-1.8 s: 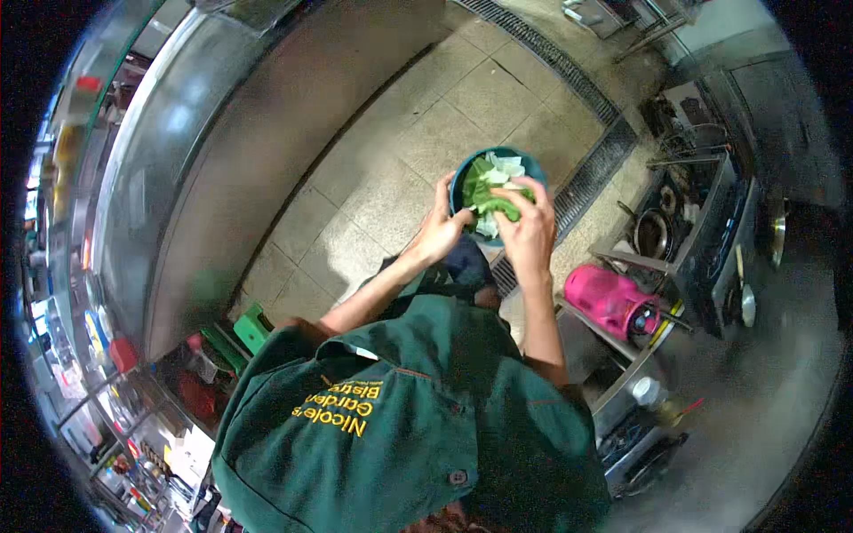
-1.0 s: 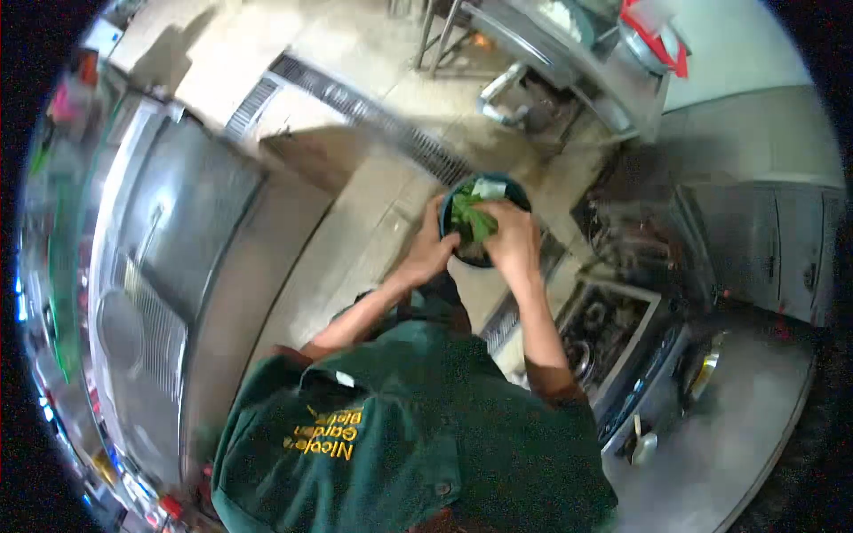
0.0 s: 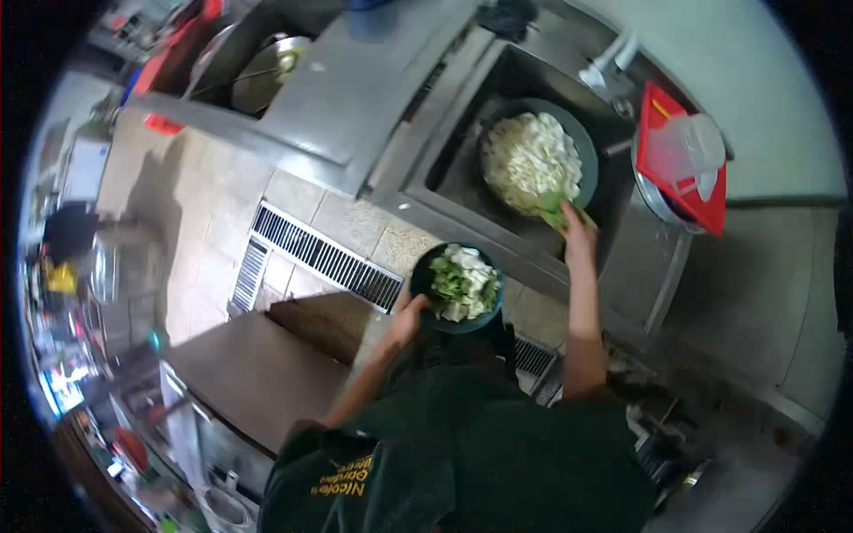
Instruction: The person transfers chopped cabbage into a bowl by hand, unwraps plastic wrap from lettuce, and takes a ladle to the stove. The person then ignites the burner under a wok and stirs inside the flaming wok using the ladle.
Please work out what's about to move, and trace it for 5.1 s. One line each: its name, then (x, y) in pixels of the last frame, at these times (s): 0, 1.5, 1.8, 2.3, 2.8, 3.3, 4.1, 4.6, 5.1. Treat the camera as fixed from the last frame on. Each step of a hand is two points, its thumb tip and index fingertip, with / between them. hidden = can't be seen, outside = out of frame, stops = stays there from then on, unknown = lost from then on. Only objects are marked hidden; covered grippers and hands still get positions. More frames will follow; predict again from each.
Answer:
small teal bowl of vegetables: (457, 286) (481, 192) (485, 179) (486, 178) (456, 196) (463, 200) (457, 202) (441, 229) (456, 228)
handful of chopped cabbage: hidden hidden hidden hidden hidden (552, 181) (558, 126) (421, 247) (452, 222)
left hand: (424, 301)/(421, 275) (467, 201)/(454, 191) (471, 192)/(455, 178) (471, 190)/(457, 174) (446, 209)/(437, 200) (449, 218)/(439, 207) (444, 229)/(426, 207) (433, 259)/(408, 239) (446, 262)/(416, 239)
right hand: (566, 203)/(567, 201) (543, 170)/(545, 149) (499, 172)/(501, 171) (517, 155)/(513, 143) (511, 189)/(512, 193) (545, 166)/(544, 169) (559, 126)/(551, 125) (444, 246)/(420, 222) (484, 206)/(477, 196)

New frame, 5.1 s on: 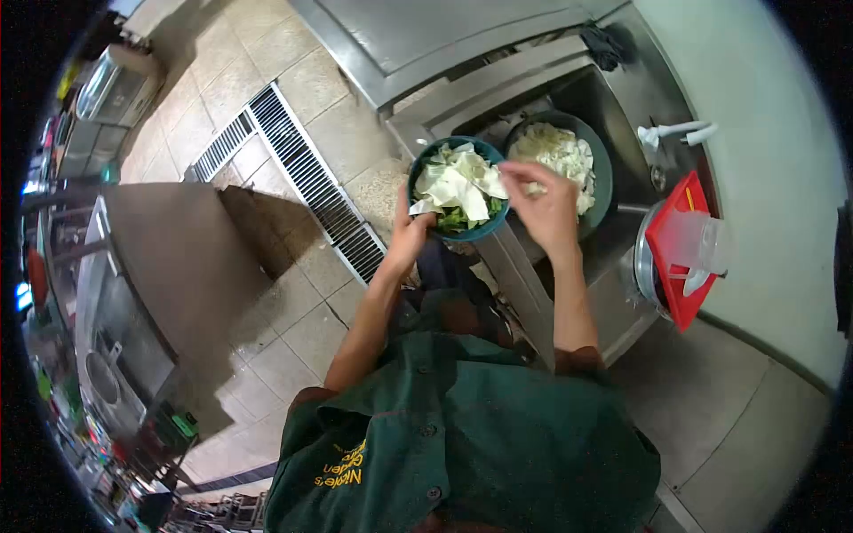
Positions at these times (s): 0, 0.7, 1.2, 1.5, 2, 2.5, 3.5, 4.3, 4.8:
small teal bowl of vegetables: (458, 189) (433, 166) (433, 185) (415, 245) (358, 362) (405, 298) (283, 479) (207, 531) outside
handful of chopped cabbage: (458, 181) (434, 159) (430, 181) (408, 242) hidden hidden hidden hidden hidden
handful of chopped cabbage: hidden (523, 185) (568, 173) (504, 190) (351, 381) (403, 295) (289, 484) outside outside
left hand: (431, 218)/(412, 180) (434, 188)/(415, 171) (436, 214)/(392, 200) (425, 283)/(373, 266) (382, 388)/(331, 375) (419, 339)/(372, 321) (305, 485)/(289, 480) outside outside
right hand: (508, 179)/(506, 166) (515, 189)/(517, 190) (568, 169)/(570, 168) (522, 204)/(515, 184) (383, 380)/(354, 354) (522, 211)/(511, 197) (295, 481)/(284, 492) outside outside

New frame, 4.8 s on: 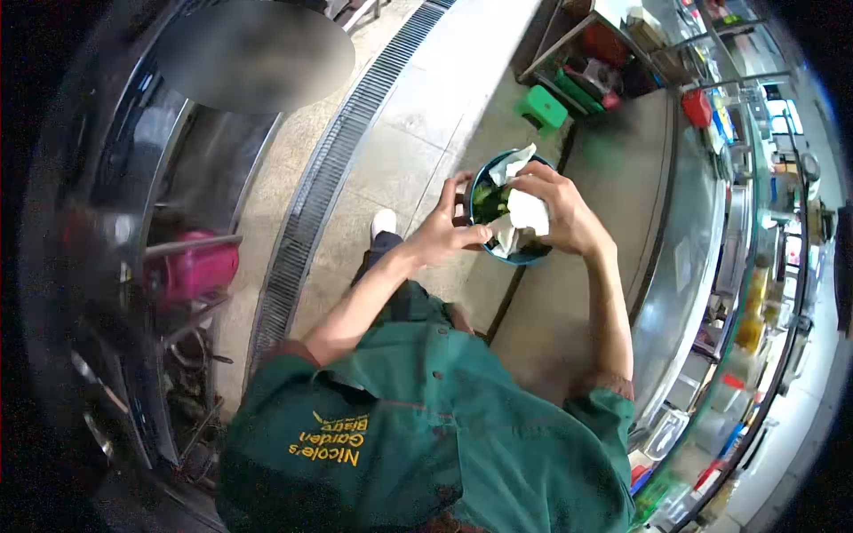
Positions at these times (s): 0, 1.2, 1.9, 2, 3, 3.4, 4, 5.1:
small teal bowl of vegetables: (514, 207) outside outside outside hidden hidden hidden hidden
handful of chopped cabbage: (520, 208) outside (636, 12) (639, 8) hidden hidden hidden hidden
left hand: (492, 234)/(474, 176) outside outside outside outside outside outside outside
right hand: (527, 226)/(514, 189) outside (637, 10)/(634, 16) (633, 2)/(630, 14) outside outside outside outside

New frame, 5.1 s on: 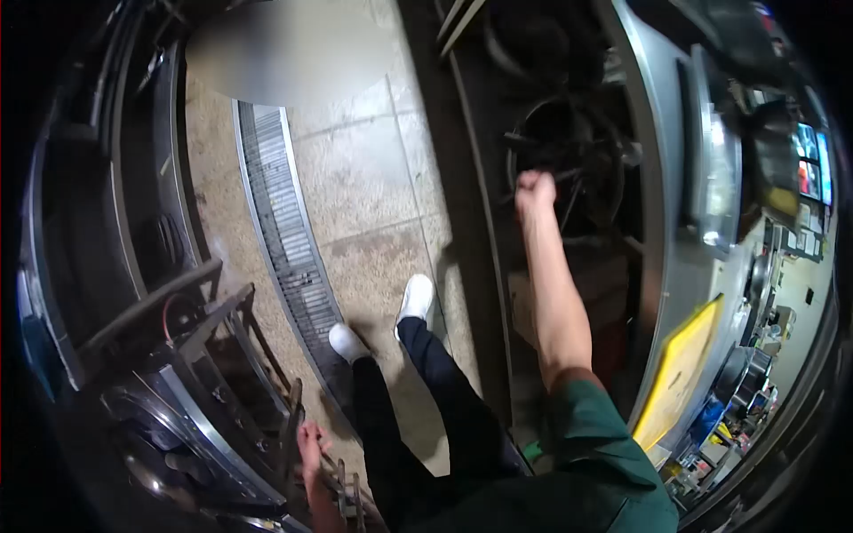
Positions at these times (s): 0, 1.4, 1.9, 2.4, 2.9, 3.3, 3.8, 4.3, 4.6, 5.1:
long metal ladle: (557, 175) (546, 493) (700, 407) (713, 405) stops
left hand: (310, 423)/(316, 427) (546, 524)/(545, 506) (574, 480)/(575, 444) unknown
right hand: (536, 169)/(538, 173) outside (653, 466)/(646, 466) (707, 409)/(710, 402) unknown

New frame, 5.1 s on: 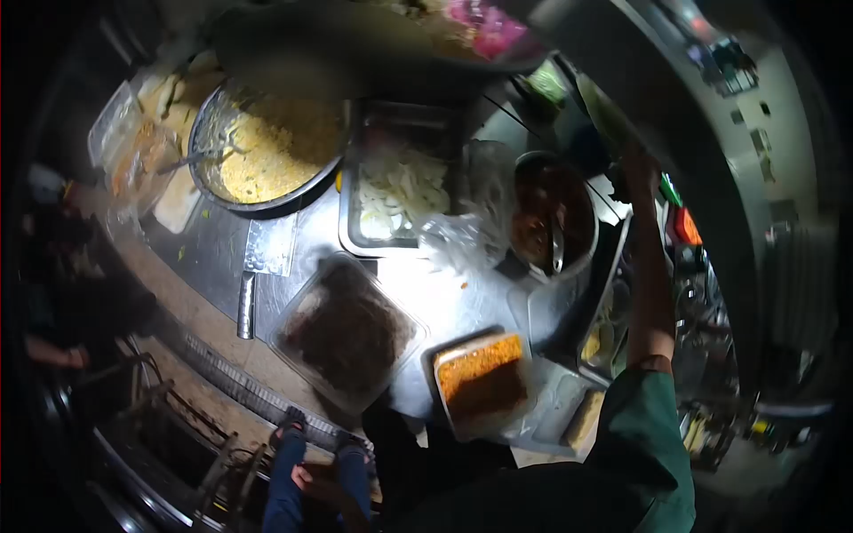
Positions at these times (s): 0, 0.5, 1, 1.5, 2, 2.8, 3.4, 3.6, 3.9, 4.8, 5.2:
plastic-wrapped lettuce head: (608, 120) (596, 467) outside outside (652, 529) (670, 517) (667, 517) (664, 513) (665, 512) outside (602, 485)
left hand: (300, 464)/(302, 460) (584, 507)/(594, 450) (640, 508)/(640, 508) (647, 522)/(639, 521) (666, 509)/(661, 512) (681, 502)/(679, 501) (678, 504)/(676, 503) (665, 518)/(659, 511) (657, 528)/(662, 516) outside outside
right hand: (627, 151)/(632, 152) (613, 500)/(594, 487) outside/(640, 529) outside (656, 527)/(657, 526) (673, 513)/(673, 511) (669, 517)/(673, 504) (668, 509)/(669, 497) (668, 503)/(670, 492) (606, 528)/(595, 519) (633, 480)/(618, 458)

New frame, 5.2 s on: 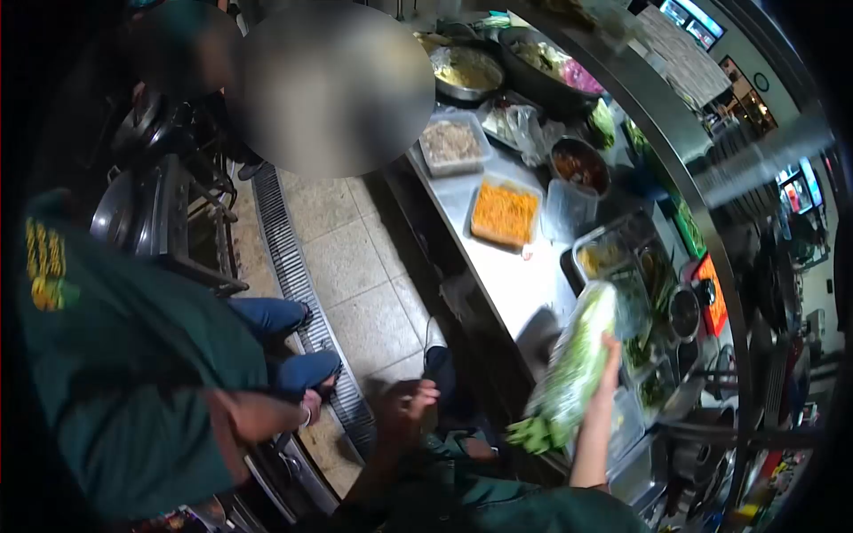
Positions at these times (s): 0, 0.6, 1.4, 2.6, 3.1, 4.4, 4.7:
plastic-wrapped lettuce head: hidden (478, 11) (487, 20) (342, 23) (286, 91) (469, 400) (509, 531)
left hand: (424, 397)/(427, 388) (316, 321)/(319, 324) (259, 137)/(262, 140) outside (298, 60)/(300, 61) (502, 430)/(503, 425) outside
right hand: (607, 336)/(593, 324) (612, 149)/(622, 151) (468, 21)/(473, 22) (315, 25)/(327, 38) (283, 97)/(288, 101) (462, 408)/(463, 403) outside/(516, 524)

